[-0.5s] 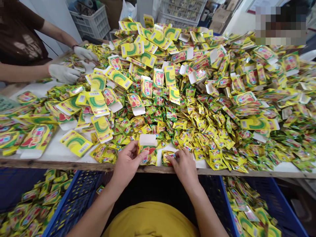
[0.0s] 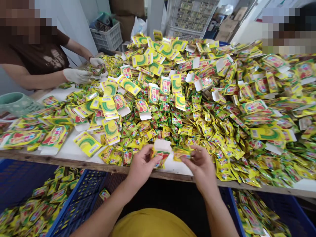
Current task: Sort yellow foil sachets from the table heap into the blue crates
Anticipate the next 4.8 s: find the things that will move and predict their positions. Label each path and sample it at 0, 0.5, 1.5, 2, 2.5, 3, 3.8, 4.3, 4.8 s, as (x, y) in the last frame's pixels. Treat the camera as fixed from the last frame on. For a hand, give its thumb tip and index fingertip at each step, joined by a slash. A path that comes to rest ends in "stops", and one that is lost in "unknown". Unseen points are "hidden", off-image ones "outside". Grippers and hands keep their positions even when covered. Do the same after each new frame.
small yellow watermelon-print carton: (160, 154) (181, 160) (178, 162) (180, 163) (185, 163) (184, 162) (183, 161) (106, 172) hidden
yellow foil sachet: (182, 153) (185, 154) (178, 162) hidden hidden hidden hidden hidden hidden
green foil sachet: (181, 157) (189, 156) hidden hidden hidden hidden hidden hidden hidden
left hand: (163, 156)/(162, 149) (181, 161)/(180, 158) (183, 166)/(182, 159) (182, 165)/(184, 157) (181, 163)/(187, 163) (180, 157)/(181, 152) (181, 164)/(185, 160) (102, 163)/(94, 157) unknown
right hand: (182, 155)/(189, 149) (195, 158)/(183, 152) (191, 167)/(175, 162) (185, 163)/(180, 157) (193, 164)/(193, 161) (188, 156)/(182, 153) (185, 162)/(183, 160) (164, 147)/(156, 136) (197, 158)/(195, 153)

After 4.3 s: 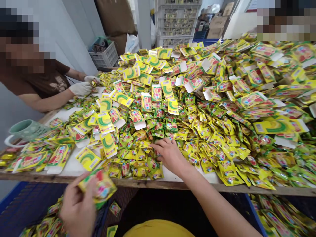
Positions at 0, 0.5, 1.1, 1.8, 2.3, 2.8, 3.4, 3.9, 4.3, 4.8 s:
small yellow watermelon-print carton: (137, 119) (137, 119) (137, 119) (137, 119) (137, 119) (137, 119) (155, 123) (188, 164) (181, 166) (177, 167)
yellow foil sachet: hidden (173, 195) (171, 204) hidden hidden hidden hidden hidden hidden hidden
bunch of yellow foil sachets: hidden (198, 163) (205, 177) (182, 167) (185, 172) (183, 171) (208, 160) (196, 159) (184, 163) (178, 165)
right hand: (160, 155)/(150, 144) (195, 163)/(192, 157) (205, 172)/(205, 167) (182, 167)/(184, 168) (185, 169)/(189, 170) (185, 175)/(181, 171) (201, 163)/(202, 159) (194, 162)/(190, 161) (192, 166)/(184, 165) (182, 166)/(179, 165)

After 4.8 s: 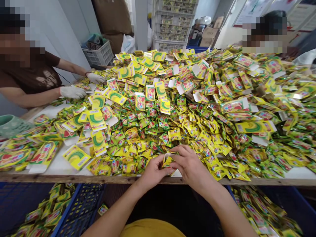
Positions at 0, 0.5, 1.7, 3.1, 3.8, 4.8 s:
small yellow watermelon-print carton: (165, 106) (165, 106) (165, 106) (165, 106) (165, 106) (168, 97)
bunch of yellow foil sachets: hidden hidden hidden (161, 136) (167, 141) (176, 162)
left hand: (175, 169)/(174, 161) (175, 169)/(174, 165) (167, 158)/(168, 154) (91, 202)/(96, 197) (161, 143)/(160, 141) (167, 102)/(170, 97)
right hand: (172, 161)/(169, 161) (170, 157)/(169, 159) (172, 159)/(170, 156) (160, 137)/(162, 137) (167, 140)/(166, 139) (176, 161)/(173, 158)

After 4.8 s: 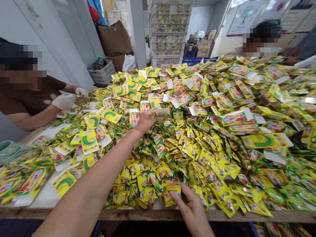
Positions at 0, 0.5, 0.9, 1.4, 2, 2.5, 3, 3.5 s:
small yellow watermelon-print carton: (161, 113) (154, 147) (167, 190) (166, 194) (161, 195) (167, 195) stops
bunch of yellow foil sachets: (172, 190) (191, 165) (175, 180) hidden hidden hidden hidden hidden
left hand: (160, 118)/(163, 112) (154, 147)/(155, 142) (170, 190)/(168, 192) (170, 199)/(169, 196) (167, 202)/(170, 190) (171, 204)/(173, 197) (167, 194)/(175, 194) (169, 192)/(171, 185)
right hand: (172, 189)/(169, 183) (186, 169)/(187, 161) (178, 181)/(174, 178) (177, 192)/(168, 192) (169, 192)/(165, 197) (168, 194)/(168, 202) (178, 196)/(176, 190) (176, 193)/(172, 189)

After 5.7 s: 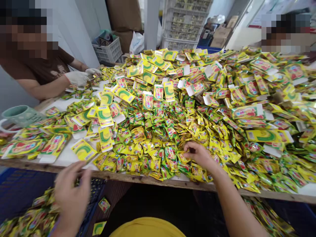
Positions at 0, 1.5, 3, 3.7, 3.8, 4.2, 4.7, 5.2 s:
small yellow watermelon-print carton: (148, 101) (148, 101) (170, 146) (169, 164) (167, 164) (165, 164) (166, 165) (161, 165)
bunch of yellow foil sachets: (184, 155) (182, 156) (180, 133) (170, 150) (168, 150) (165, 154) hidden hidden
right hand: (183, 155)/(184, 152) (181, 158)/(182, 155) (180, 136)/(177, 132) (175, 153)/(167, 149) (171, 152)/(165, 147) (170, 153)/(167, 154) (175, 153)/(173, 156) (170, 157)/(166, 155)

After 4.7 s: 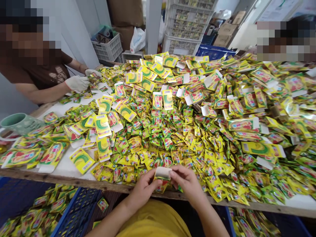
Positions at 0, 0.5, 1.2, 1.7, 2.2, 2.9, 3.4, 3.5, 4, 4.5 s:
small yellow watermelon-print carton: (162, 179) (158, 179) (159, 182) (141, 172) hidden hidden hidden hidden hidden hidden
small yellow watermelon-print carton: (157, 101) (157, 101) (157, 101) (157, 101) (157, 101) (158, 100) (181, 158) (177, 162) (175, 169) (179, 171)
bunch of yellow foil sachets: hidden hidden hidden (191, 168) (181, 174) (176, 177) (207, 148) (189, 151) (185, 157) (181, 162)
left hand: (162, 179)/(165, 171) (157, 174)/(159, 167) (157, 182)/(160, 177) (139, 167)/(142, 159) (107, 204)/(109, 202) (159, 98)/(158, 91) (181, 157)/(183, 152) (180, 163)/(180, 159) (176, 165)/(177, 162) (178, 168)/(177, 160)
right hand: (170, 170)/(168, 171) (165, 174)/(161, 170) (165, 183)/(160, 175) (189, 164)/(194, 164) (177, 176)/(181, 177) (178, 181)/(173, 181) (203, 150)/(204, 147) (190, 152)/(189, 146) (184, 165)/(175, 162) (185, 163)/(184, 158)

